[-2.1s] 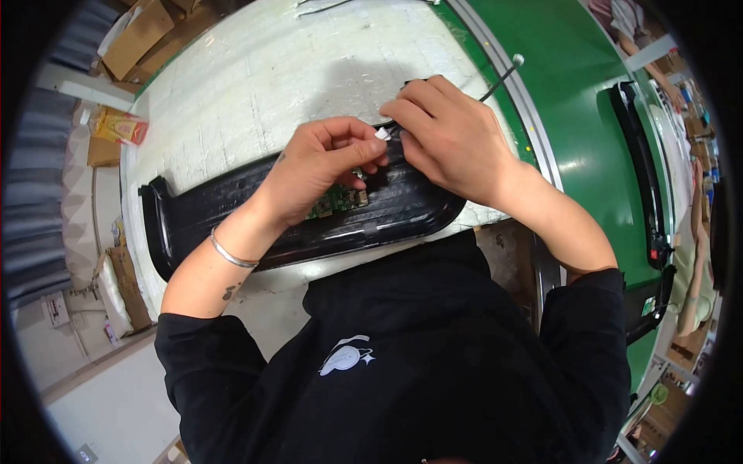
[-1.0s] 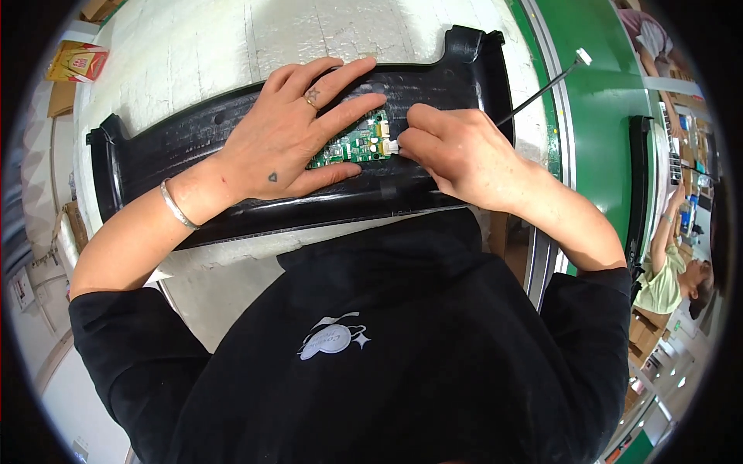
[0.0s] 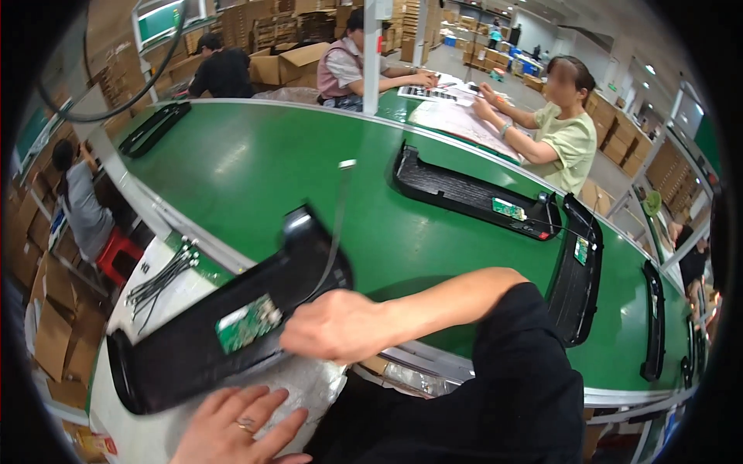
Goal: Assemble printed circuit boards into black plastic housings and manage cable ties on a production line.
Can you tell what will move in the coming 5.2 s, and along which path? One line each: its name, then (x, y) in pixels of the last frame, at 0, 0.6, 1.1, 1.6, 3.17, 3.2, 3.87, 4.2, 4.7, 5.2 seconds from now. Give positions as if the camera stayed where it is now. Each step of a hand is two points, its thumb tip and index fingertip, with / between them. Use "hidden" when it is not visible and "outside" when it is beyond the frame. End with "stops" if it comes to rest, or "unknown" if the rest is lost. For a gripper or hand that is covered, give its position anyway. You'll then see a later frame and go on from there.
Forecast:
black plastic housing with circuit board: (226, 333) (270, 172) (268, 159) stops
black cable with white connectors: (331, 261) (368, 160) (335, 143) (335, 143) (335, 143) (335, 143) (335, 143) (335, 143) (335, 143) hidden
bundle of black cables: (163, 278) (163, 278) (166, 275) (171, 273) (185, 253) (182, 255) (181, 274) (175, 269) (110, 265) (124, 273)
black cable with white connectors: hidden hidden hidden hidden (223, 264) (220, 262) (222, 287) (216, 285) (214, 287) (214, 280)
left hand: (300, 449)/(292, 410) (261, 343)/(258, 305) (158, 299)/(146, 286) (145, 300)/(139, 289) (170, 281)/(171, 277) (170, 276)/(169, 271) (164, 292)/(143, 275) (159, 280)/(155, 262) (126, 267)/(123, 271) (132, 265)/(144, 282)
right hand: (316, 347)/(304, 340) (306, 197)/(308, 180) (177, 277)/(171, 265) (162, 282)/(158, 275) (185, 283)/(184, 280) (183, 277)/(182, 274) (190, 291)/(185, 274) (172, 296)/(171, 288) (174, 299)/(170, 287) (172, 285)/(175, 280)

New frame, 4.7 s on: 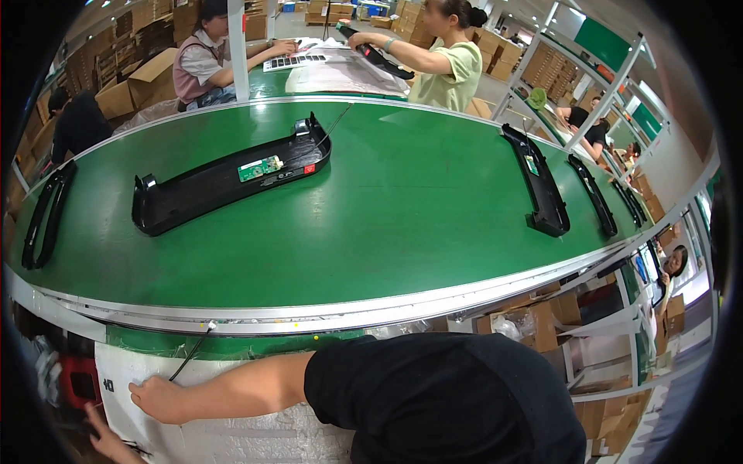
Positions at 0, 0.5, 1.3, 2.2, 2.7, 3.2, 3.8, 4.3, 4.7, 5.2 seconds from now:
bundle of black cables: (75, 412) (93, 424) hidden (97, 441) (147, 380) hidden hidden (95, 394) (74, 407) (71, 413)
black cable with white connectors: (180, 368) (182, 364) (193, 356) (182, 377) (185, 363) (187, 364) (183, 360) stops
left hand: (91, 406)/(90, 411) (96, 404)/(120, 414) (111, 438)/(105, 439) (106, 417)/(113, 418) (119, 395)/(118, 389) (88, 430)/(101, 428) (83, 423)/(92, 422) (88, 411)/(96, 409) (84, 403)/(103, 409) (78, 407)/(102, 394)
right hand: (156, 409)/(142, 398) (146, 398)/(143, 390) (157, 386)/(150, 377) (158, 416)/(150, 408) (153, 402)/(146, 399) (155, 399)/(151, 394) (149, 400)/(147, 393) stops

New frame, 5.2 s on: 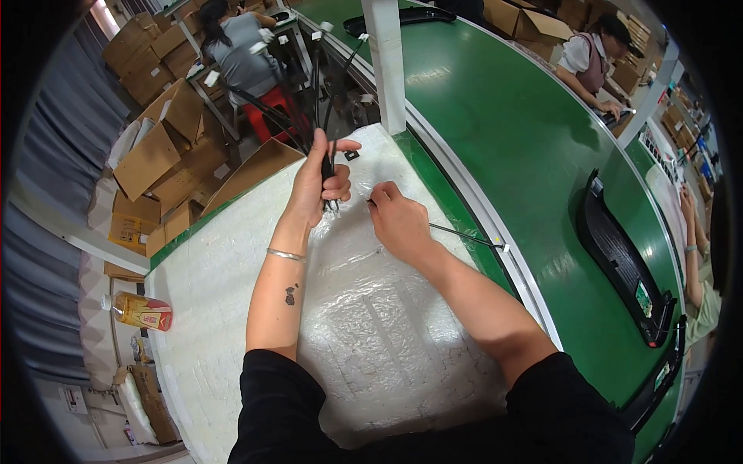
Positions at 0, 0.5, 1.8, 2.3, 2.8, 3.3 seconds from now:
bundle of black cables: (304, 122) (355, 158) (343, 123) (360, 164) (336, 145) (349, 160)
black cable with white connectors: (440, 227) (436, 226) (421, 225) (420, 225) (417, 223) (414, 218)
left hand: (323, 130)/(359, 156) (357, 179)/(348, 194) (327, 152)/(322, 143) (340, 177)/(327, 168) (310, 156)/(303, 146) (326, 171)/(311, 159)
right hand: (373, 206)/(377, 201) (373, 207)/(375, 200) (365, 216)/(365, 205) (363, 215)/(364, 203) (364, 217)/(364, 204) (356, 213)/(358, 200)

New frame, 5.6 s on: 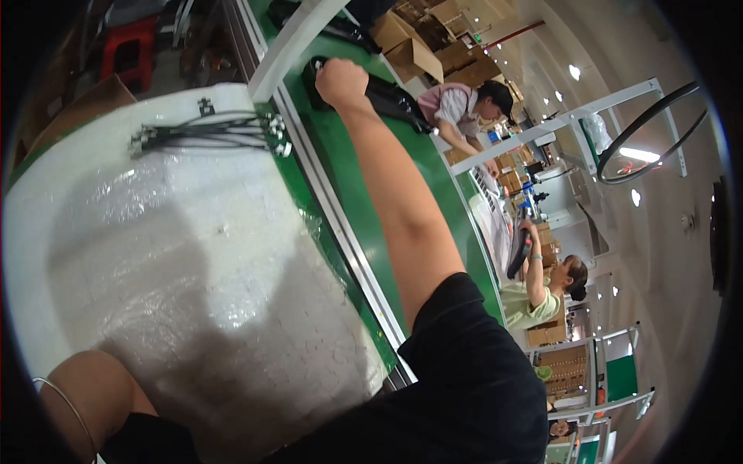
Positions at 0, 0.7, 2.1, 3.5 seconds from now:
black cable with white connectors: hidden hidden (409, 358) (356, 314)
black plastic housing with circuit board: (377, 95) (479, 176) (231, 412) (215, 382)
right hand: (311, 72)/(324, 75) (459, 198)/(474, 193) (314, 347)/(314, 344) (264, 389)/(263, 376)

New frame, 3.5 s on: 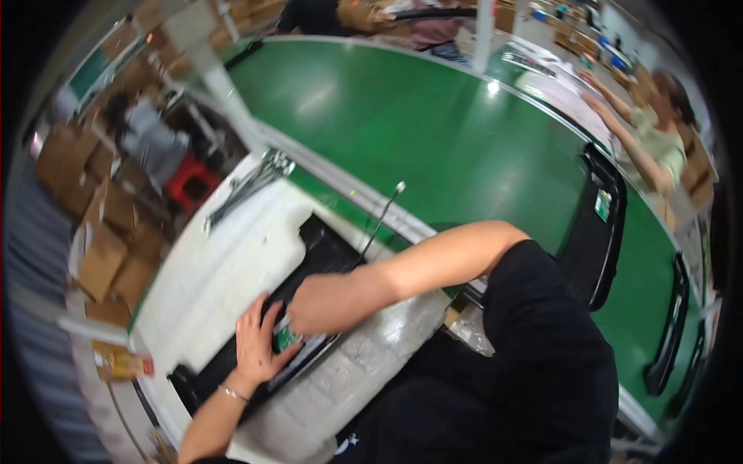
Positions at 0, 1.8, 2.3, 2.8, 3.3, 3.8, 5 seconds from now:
black cable with white connectors: (367, 246) (555, 179) (555, 179) (555, 179) (555, 179) hidden hidden
black plastic housing with circuit board: (273, 331) (463, 126) (463, 126) (463, 126) (463, 126) (463, 126) hidden
black cable with white connectors: hidden hidden hidden (261, 209) (278, 280) (295, 220) (279, 234)
right hand: (317, 333)/(317, 323) (243, 188)/(236, 177) (239, 204)/(236, 203) (241, 236)/(240, 236) (237, 330)/(240, 317) (250, 237)/(251, 232) (224, 261)/(225, 257)

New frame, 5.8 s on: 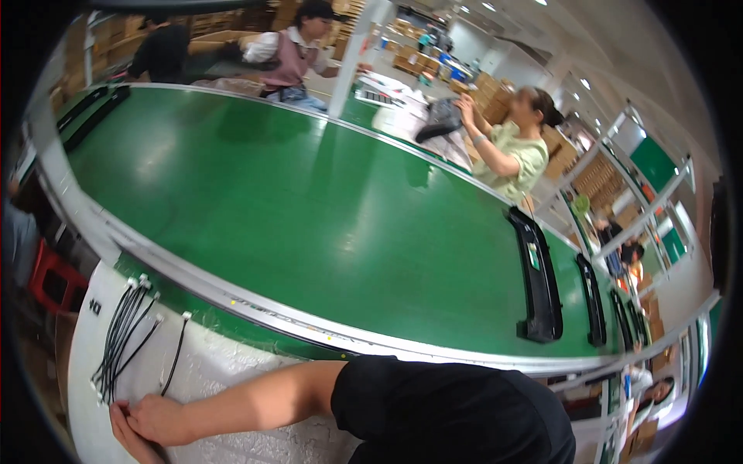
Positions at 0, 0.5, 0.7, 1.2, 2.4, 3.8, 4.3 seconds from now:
black cable with white connectors: (172, 371) (176, 363) (180, 291) (190, 160) (296, 262) (323, 372) (329, 375)
black plastic housing with circuit board: hidden (166, 145) (166, 145) (179, 141) outside outside outside
left hand: (108, 409)/(118, 408) (110, 389)/(126, 390) (109, 392)/(124, 390) (119, 392)/(132, 393) outside (286, 441)/(290, 447) outside/(266, 447)
right hand: (144, 436)/(141, 428) (153, 413)/(145, 406) (139, 335)/(132, 333) (133, 180)/(142, 169) (314, 371)/(316, 358) (297, 429)/(294, 428) (327, 428)/(323, 426)

